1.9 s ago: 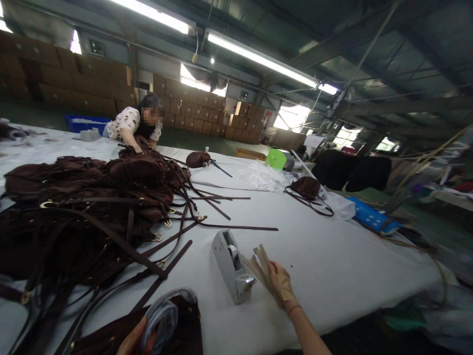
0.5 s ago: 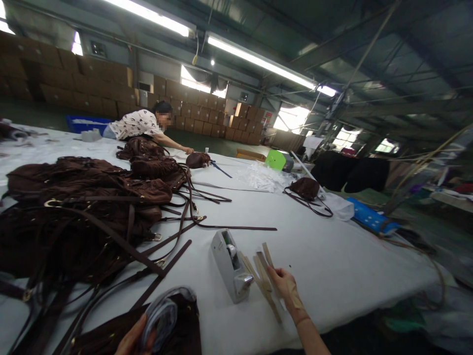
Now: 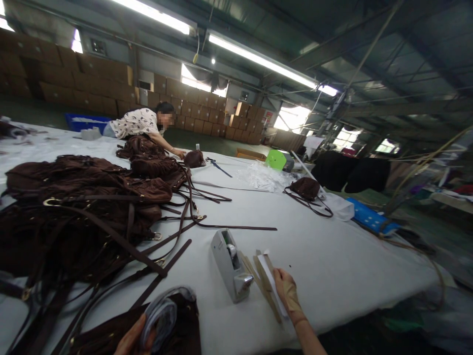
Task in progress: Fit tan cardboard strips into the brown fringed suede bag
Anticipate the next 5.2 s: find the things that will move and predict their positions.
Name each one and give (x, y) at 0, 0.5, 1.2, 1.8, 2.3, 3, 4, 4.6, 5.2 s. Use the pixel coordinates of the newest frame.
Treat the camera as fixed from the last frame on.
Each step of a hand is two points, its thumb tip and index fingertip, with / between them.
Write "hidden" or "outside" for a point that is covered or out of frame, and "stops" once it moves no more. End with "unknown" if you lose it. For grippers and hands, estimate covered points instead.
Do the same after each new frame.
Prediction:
wrapped coiled strap of brown fringed bag: hidden hidden (170, 297) (170, 303) (170, 300) (169, 297) (161, 301) (146, 310) (147, 302)
single tan cardboard strip: (272, 280) (276, 269) (190, 310) (149, 312) (149, 293) (163, 306) (153, 309) (143, 318) (144, 306)
right hand: (275, 268)/(272, 274) (279, 262)/(279, 266) (204, 311)/(208, 306) (167, 315)/(162, 319) (171, 310)/(162, 312) (178, 315)/(179, 319) unknown

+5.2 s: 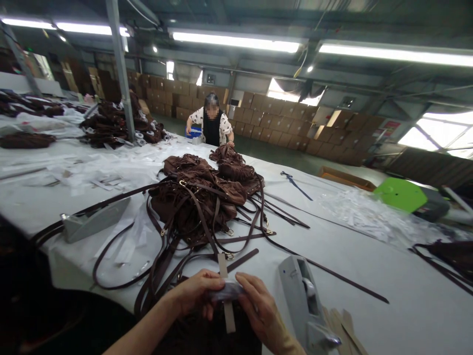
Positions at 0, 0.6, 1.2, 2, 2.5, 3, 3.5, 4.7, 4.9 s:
wrapped coiled strap of brown fringed bag: (229, 291) (228, 294) (231, 311) (230, 307) (231, 312) (234, 308) (242, 293) (224, 297) (226, 302)
single tan cardboard strip: (227, 293) (231, 292) (233, 304) (233, 300) (234, 307) (234, 299) (234, 279) (228, 291) (228, 294)
left hand: (226, 282)/(224, 295) (228, 283)/(227, 293) (231, 316)/(226, 319) (232, 295)/(232, 308) (229, 286)/(227, 302) (241, 306)/(236, 312) (240, 284)/(231, 293) (232, 277)/(230, 288) (228, 283)/(225, 294)
right hand: (239, 299)/(232, 279) (249, 317)/(231, 307) (234, 302)/(233, 305) (236, 309)/(230, 293) (222, 322)/(229, 302) (224, 324)/(232, 301) (256, 271)/(252, 262) (240, 300)/(229, 283) (235, 301)/(227, 283)

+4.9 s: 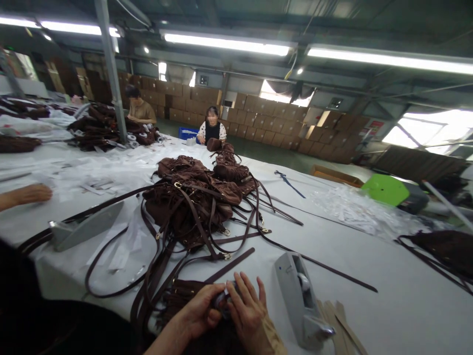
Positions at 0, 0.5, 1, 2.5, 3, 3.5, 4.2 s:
wrapped coiled strap of brown fringed bag: (223, 301) (226, 301) (228, 302) (225, 304) (225, 304) (231, 302) (239, 304)
single tan cardboard strip: (225, 293) (221, 293) (217, 292) (217, 295) (217, 297) (223, 296) (235, 307)
piece of clear tape: hidden hidden hidden hidden (327, 350) (326, 338) (238, 313)

